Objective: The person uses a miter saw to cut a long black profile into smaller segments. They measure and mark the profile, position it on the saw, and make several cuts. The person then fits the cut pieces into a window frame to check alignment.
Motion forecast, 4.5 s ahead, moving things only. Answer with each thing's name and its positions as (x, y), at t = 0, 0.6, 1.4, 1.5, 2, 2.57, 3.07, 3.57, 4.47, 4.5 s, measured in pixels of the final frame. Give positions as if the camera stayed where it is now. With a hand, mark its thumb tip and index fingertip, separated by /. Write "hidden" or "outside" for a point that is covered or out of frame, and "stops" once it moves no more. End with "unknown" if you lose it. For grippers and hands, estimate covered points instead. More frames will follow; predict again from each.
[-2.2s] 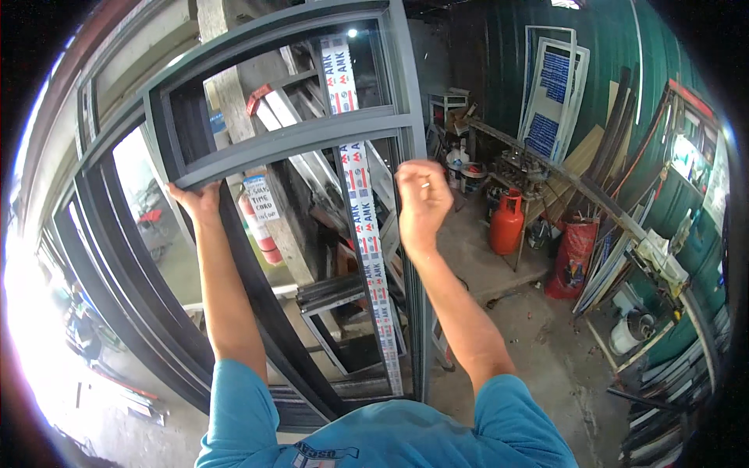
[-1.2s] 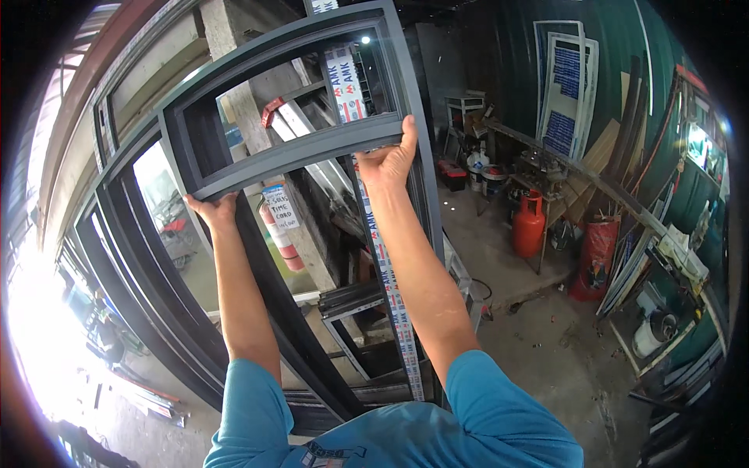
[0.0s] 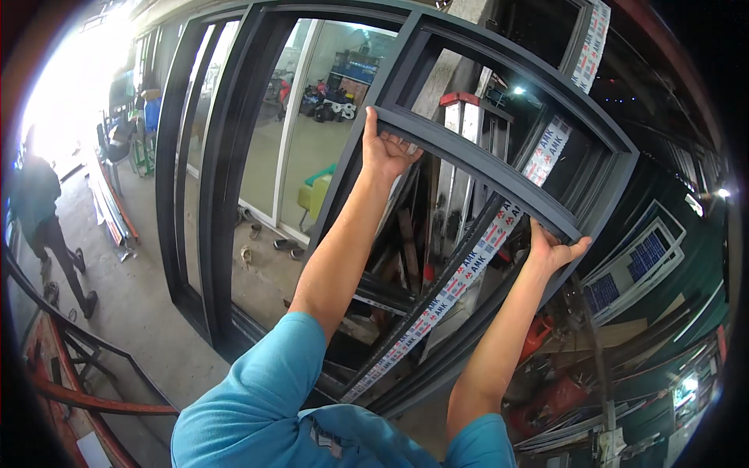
dark grey aluminium profile: (486, 166) (492, 169) (457, 155) (459, 158) (461, 159) (464, 160) (394, 316) (322, 449) (301, 408) (300, 408)
left hand: (366, 106)/(398, 114) (366, 112)/(404, 120) (354, 96)/(378, 104) (357, 97)/(381, 108) (370, 97)/(389, 108) (410, 119)/(421, 123) (343, 261)/(351, 265) (252, 440)/(272, 442) outside outside
right hand: (590, 235)/(571, 214) (596, 243)/(576, 214) (517, 239)/(495, 230) (485, 252)/(474, 245) (486, 256)/(494, 235) (526, 224)/(535, 210) (452, 389)/(458, 363) outside/(353, 452) (324, 432)/(326, 418) (323, 432)/(325, 418)

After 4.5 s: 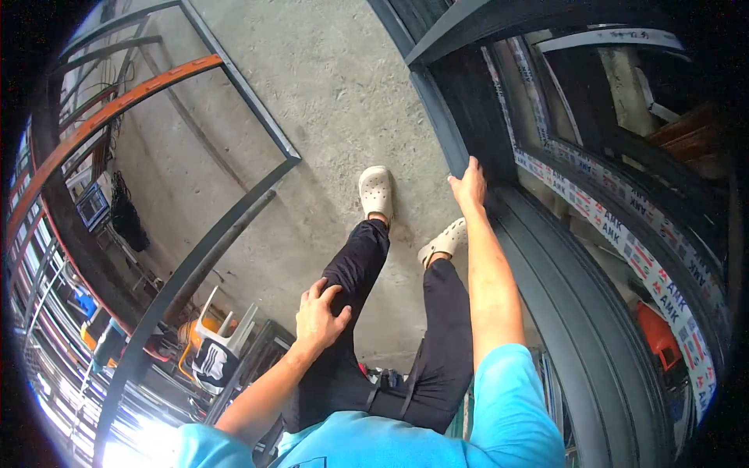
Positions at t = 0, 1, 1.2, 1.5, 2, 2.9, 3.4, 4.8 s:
dark grey aluminium profile: (445, 132) (459, 137) (460, 140) (462, 143) (464, 166) hidden hidden hidden
left hand: (348, 310)/(338, 288) (336, 306)/(327, 283) (333, 304)/(324, 281) (330, 302)/(321, 278) (358, 319)/(346, 299) unknown
right hand: (450, 178)/(472, 157) (455, 161)/(467, 150) (452, 159)/(466, 148) (447, 156)/(466, 146) (396, 309)/(404, 297) (377, 386)/(373, 381) (404, 395)/(403, 390) outside

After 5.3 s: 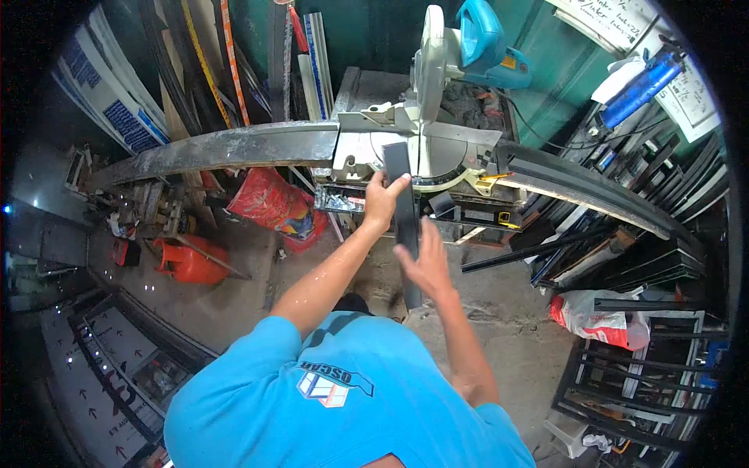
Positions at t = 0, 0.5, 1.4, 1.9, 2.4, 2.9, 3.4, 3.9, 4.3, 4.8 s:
black profile with orange underside: (405, 222) (418, 229) (423, 216) (418, 219) (414, 230) (419, 229) (418, 231) (421, 235) (422, 241) (421, 243)
miter saw with teal handle: (451, 58) (451, 58) (456, 44) (457, 46) (453, 57) (457, 58) (451, 61) (449, 68) (452, 72) (454, 87)
left hand: (406, 174)/(401, 171) (422, 168)/(428, 180) (437, 171)/(433, 179) (428, 171)/(425, 181) (423, 181)/(423, 188) (432, 182)/(428, 188) (425, 182)/(426, 188) (428, 184)/(425, 194) stops
right hand: (399, 249)/(428, 218) (444, 83)/(442, 42) (446, 17)/outside (437, 6)/(463, 13) (441, 16)/(470, 16) (446, 29)/outside (445, 32)/(486, 5) (443, 47)/(481, 13) (445, 55)/(485, 25) (443, 75)/(488, 42)

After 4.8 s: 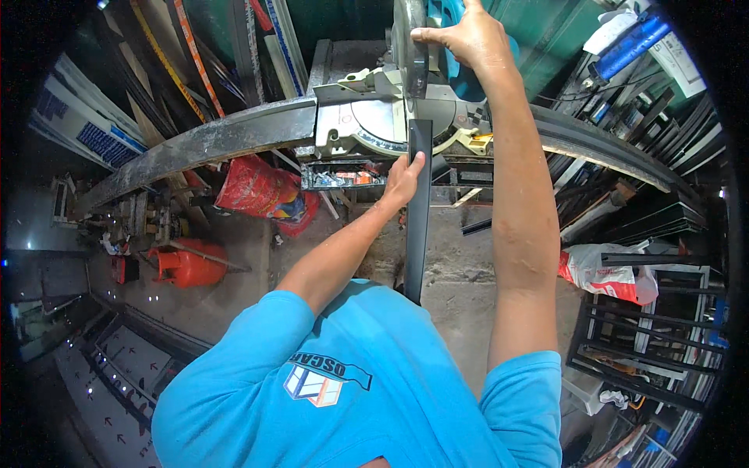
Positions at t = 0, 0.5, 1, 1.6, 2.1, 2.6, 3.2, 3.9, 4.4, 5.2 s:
miter saw with teal handle: (434, 47) (440, 56) (436, 58) (428, 57) (428, 57) (428, 58) (429, 61) (433, 61) (434, 62) (431, 35)
right hand: (421, 33)/outside (421, 43)/(466, 3) (422, 45)/(462, 4) (421, 49)/(463, 5) (414, 59)/(467, 19) (417, 65)/(468, 21) (413, 70)/(464, 28) (414, 74)/(465, 31) (414, 75)/(465, 32) (408, 27)/outside

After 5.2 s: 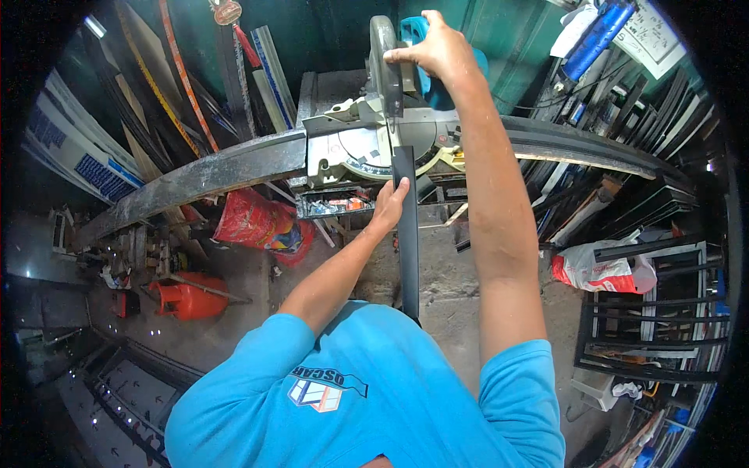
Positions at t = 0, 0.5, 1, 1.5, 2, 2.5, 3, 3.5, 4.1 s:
black profile with orange underside: (408, 233) (358, 219) (408, 226) (405, 214) (412, 221) stops
miter saw with teal handle: (405, 66) (403, 53) (403, 53) (403, 53) (370, 40) (392, 34) (397, 35) (399, 65) (404, 74)
left hand: (403, 178)/(406, 187) (288, 205)/(304, 205) (387, 232)/(371, 217) (399, 186)/(403, 189) (407, 185)/(411, 195) stops
right hand: (386, 58)/(429, 19) (480, 175)/(485, 169) (403, 234)/(421, 222) (400, 134)/(400, 101) (397, 42)/(390, 1) (394, 17)/outside (386, 2)/(401, 3) (389, 36)/(425, 5) (395, 52)/(433, 18)

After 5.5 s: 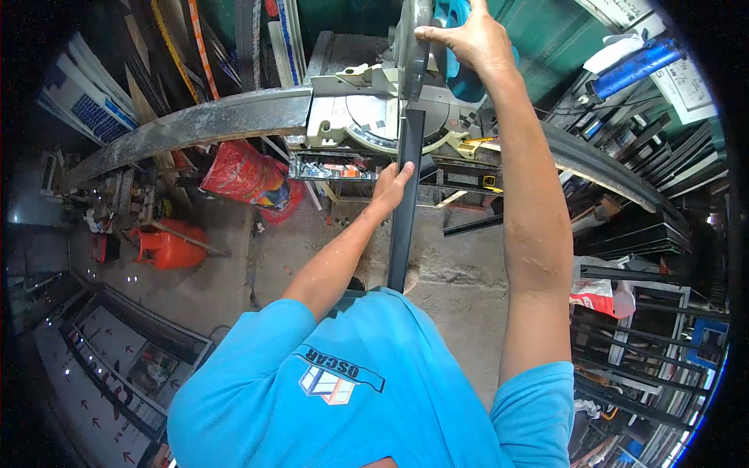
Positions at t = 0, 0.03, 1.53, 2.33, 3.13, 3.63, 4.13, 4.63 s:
miter saw with teal handle: (433, 47) (433, 47) (431, 33) (432, 30) (430, 37) (426, 38) (432, 34) (429, 31)
right hand: (424, 30)/(469, 2) (425, 30)/(470, 2) (426, 6)/outside (428, 4)/outside outside (426, 11)/outside (427, 12)/outside (423, 5)/outside

